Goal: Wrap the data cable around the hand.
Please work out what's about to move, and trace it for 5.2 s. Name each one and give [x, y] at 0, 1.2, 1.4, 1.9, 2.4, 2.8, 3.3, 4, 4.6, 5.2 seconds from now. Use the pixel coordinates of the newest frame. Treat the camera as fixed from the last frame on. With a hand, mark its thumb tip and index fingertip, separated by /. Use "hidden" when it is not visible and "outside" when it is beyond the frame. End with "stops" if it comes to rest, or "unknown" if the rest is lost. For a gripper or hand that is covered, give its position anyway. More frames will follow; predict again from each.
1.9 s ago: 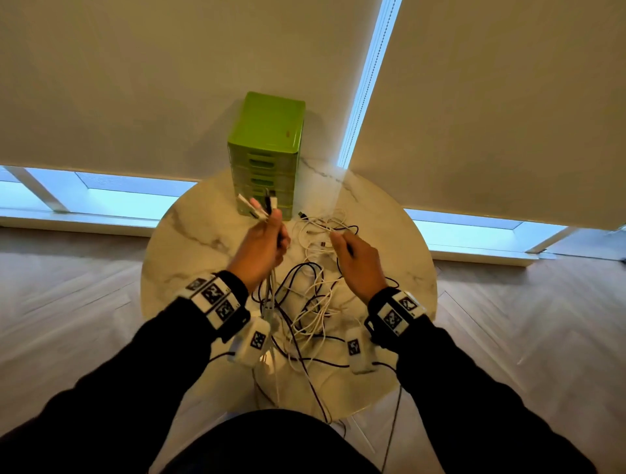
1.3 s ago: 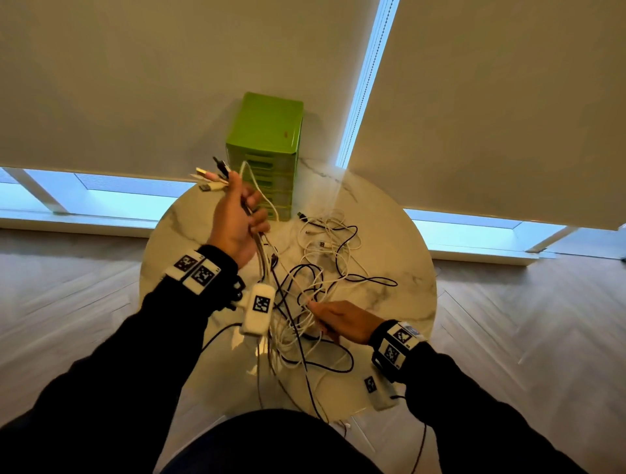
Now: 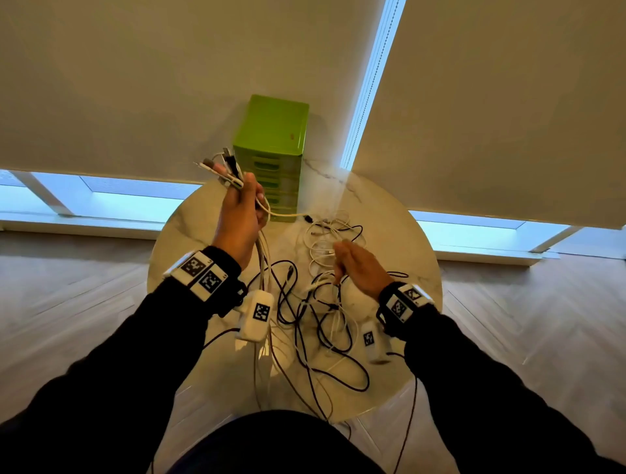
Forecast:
bundle of data cables: [256, 227] [420, 302] [435, 321] [423, 307] [403, 295] [417, 301] [391, 282] [339, 238] [313, 264] [299, 293]
tangle of black and white cables: [321, 293] [321, 293] [321, 293] [321, 293] [321, 293] [321, 293] [321, 293] [321, 293] [321, 293] [342, 252]
left hand: [248, 174]/[259, 192] [451, 285]/[455, 293] [466, 299]/[470, 312] [446, 266]/[440, 290] [422, 252]/[421, 275] [441, 254]/[436, 282] [408, 223]/[411, 244] [344, 165]/[341, 172] [326, 212]/[317, 220] [313, 251]/[304, 261]
right hand: [335, 243]/[337, 262] [450, 366]/[478, 318] [464, 337]/[461, 340] [442, 356]/[435, 330] [490, 320]/[477, 325] [416, 361]/[424, 307] [411, 358]/[430, 365] [358, 382]/[370, 389] [360, 326]/[366, 323] [356, 214]/[355, 220]

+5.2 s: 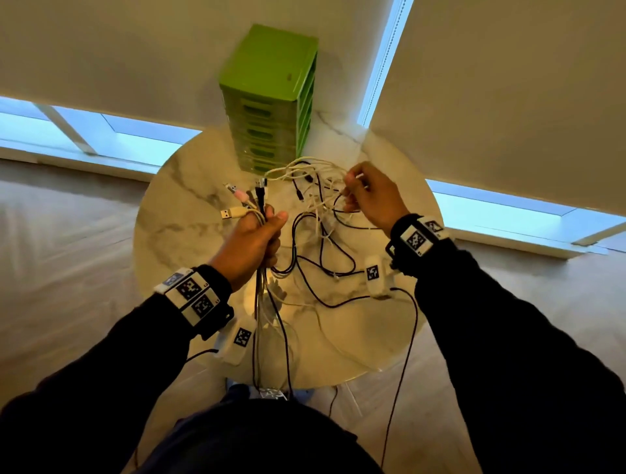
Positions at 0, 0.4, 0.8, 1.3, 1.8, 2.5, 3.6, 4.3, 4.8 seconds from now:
bundle of data cables: [260, 259] [257, 254] [235, 229] [220, 224] [248, 223] [254, 219] [252, 227] [180, 188] [188, 197]
tangle of black and white cables: [323, 220] [305, 249] stops
white USB cable: hidden hidden hidden hidden [313, 198] [300, 165] [261, 217] [249, 192] [267, 146]
left hand: [283, 215]/[268, 224] [279, 214]/[263, 223] [256, 183]/[240, 190] [244, 186]/[228, 192] [270, 191]/[256, 197] [262, 174]/[268, 184] [259, 174]/[276, 186] [140, 116]/[166, 149] [188, 137]/[184, 163]
right hand: [347, 178]/[346, 184] [346, 286]/[346, 283] [319, 246]/[319, 215] [324, 227]/[332, 235] [320, 195]/[319, 196] [294, 159]/[298, 156] [256, 202]/[256, 201] [284, 209]/[293, 227] [297, 165]/[300, 188]

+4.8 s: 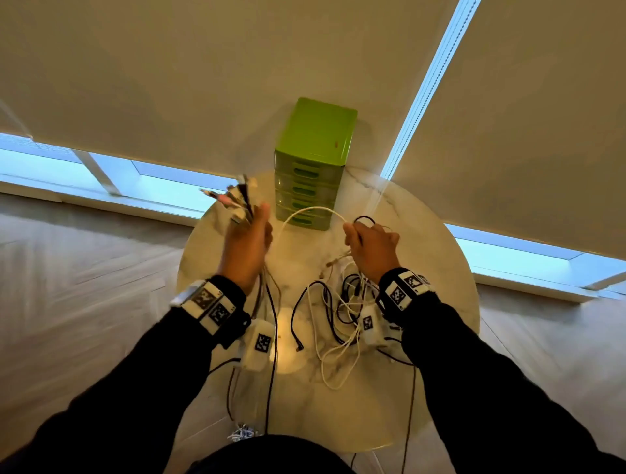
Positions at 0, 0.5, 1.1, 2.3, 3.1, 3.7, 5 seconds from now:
bundle of data cables: [261, 259] [294, 257] [244, 245] [242, 243] [298, 246] [416, 310] [409, 316]
white USB cable: [328, 210] [309, 264] [319, 227] [302, 233] [323, 256] [482, 363] hidden
left hand: [263, 204]/[262, 228] [293, 208]/[301, 230] [247, 189]/[254, 205] [253, 200]/[261, 206] [319, 219]/[323, 228] [457, 260]/[451, 271] [455, 272]/[441, 291]
right hand: [349, 225]/[349, 245] [303, 272]/[314, 290] [340, 245]/[347, 267] [335, 227]/[329, 227] [315, 269]/[321, 241] [506, 368]/[497, 377] [374, 361]/[368, 330]

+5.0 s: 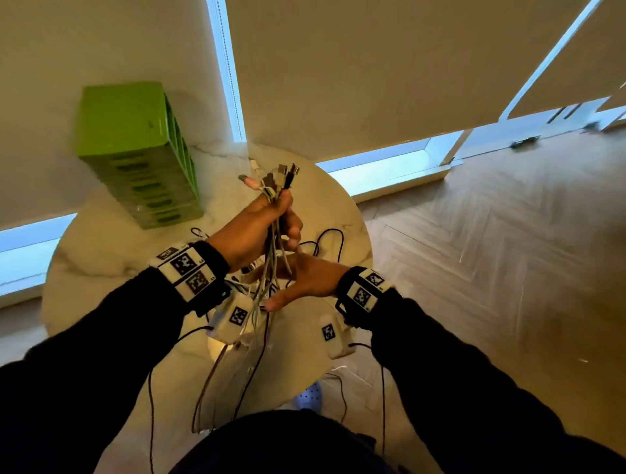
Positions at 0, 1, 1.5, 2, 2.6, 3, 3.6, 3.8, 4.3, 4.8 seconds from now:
bundle of data cables: [273, 249] [183, 192] [212, 234] [230, 254] [233, 258] [251, 243] [226, 259] [203, 250] [165, 262] [224, 250]
white data cable: hidden hidden hidden [265, 224] [268, 216] [255, 178] [231, 246] [231, 257] [226, 224] [221, 221]
left hand: [289, 192]/[287, 214] [89, 126]/[113, 150] [189, 166]/[197, 190] [213, 203]/[219, 222] [215, 212]/[219, 230] [240, 198]/[236, 213] [200, 207]/[219, 233] [173, 203]/[198, 230] [141, 202]/[146, 226] [208, 197]/[214, 212]
right hand: [267, 304]/[256, 281] [315, 287]/[322, 288] [286, 296]/[309, 309] [278, 233]/[266, 223] [272, 213]/[277, 213] [266, 179]/[264, 178] [239, 247]/[253, 274] [239, 261]/[268, 289] [254, 215]/[266, 238] [218, 227]/[217, 241]

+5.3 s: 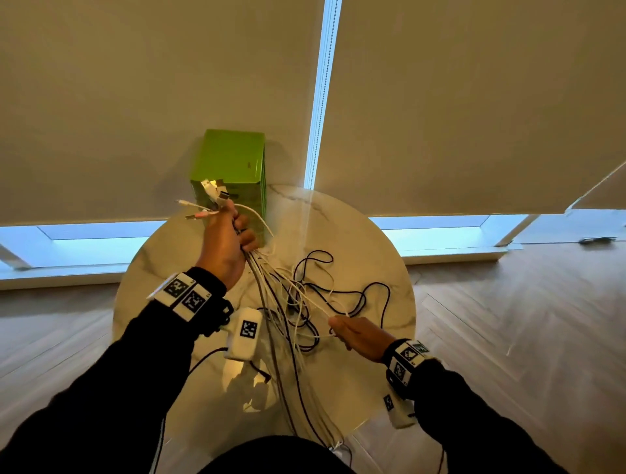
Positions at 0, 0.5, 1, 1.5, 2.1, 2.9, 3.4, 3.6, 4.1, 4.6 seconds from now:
bundle of data cables: [251, 259] [267, 294] [209, 270] [279, 287] [383, 316] [354, 296] [346, 289] [349, 291] [315, 269] [296, 244]
white data cable: [308, 298] [280, 270] [262, 273] [322, 267] [423, 310] [376, 301] [412, 328] hidden hidden hidden
left hand: [231, 202]/[236, 216] [267, 238]/[276, 260] [195, 218]/[202, 231] [286, 239]/[283, 254] [411, 273]/[405, 292] [362, 245]/[363, 262] [353, 243]/[347, 256] [360, 252]/[353, 266] [314, 217]/[316, 230] [260, 186]/[272, 202]
right hand: [329, 316]/[337, 335] [275, 255]/[277, 274] [313, 314]/[324, 330] [351, 282]/[345, 263] [422, 320]/[420, 330] [386, 305]/[383, 316] [432, 368]/[434, 356] [379, 344]/[385, 296] [340, 368]/[359, 368] [329, 339]/[338, 326]

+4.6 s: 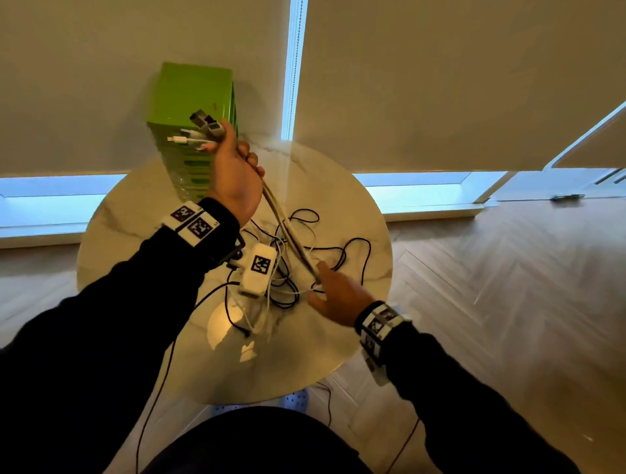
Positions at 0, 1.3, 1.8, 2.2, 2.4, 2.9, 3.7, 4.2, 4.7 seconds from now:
bundle of data cables: [268, 193] [194, 272] [187, 275] [205, 261] [217, 262] [231, 263] [180, 245] [192, 254] [195, 231]
white data cable: hidden [213, 220] [203, 226] [217, 232] [230, 246] [244, 235] [238, 243] [223, 180] [224, 238]
left hand: [225, 126]/[238, 145] [178, 227]/[177, 241] [176, 233]/[171, 248] [182, 211]/[203, 221] [210, 213]/[220, 222] [240, 216]/[230, 227] [146, 183]/[166, 213] [175, 194]/[198, 216] [162, 176]/[183, 195]
right hand: [305, 291]/[314, 278] [230, 213]/[238, 213] [198, 235]/[206, 236] [230, 236]/[231, 239] [237, 254]/[240, 253] [248, 239]/[251, 244] [262, 248]/[271, 257] [239, 189]/[248, 210] [238, 257]/[251, 267]

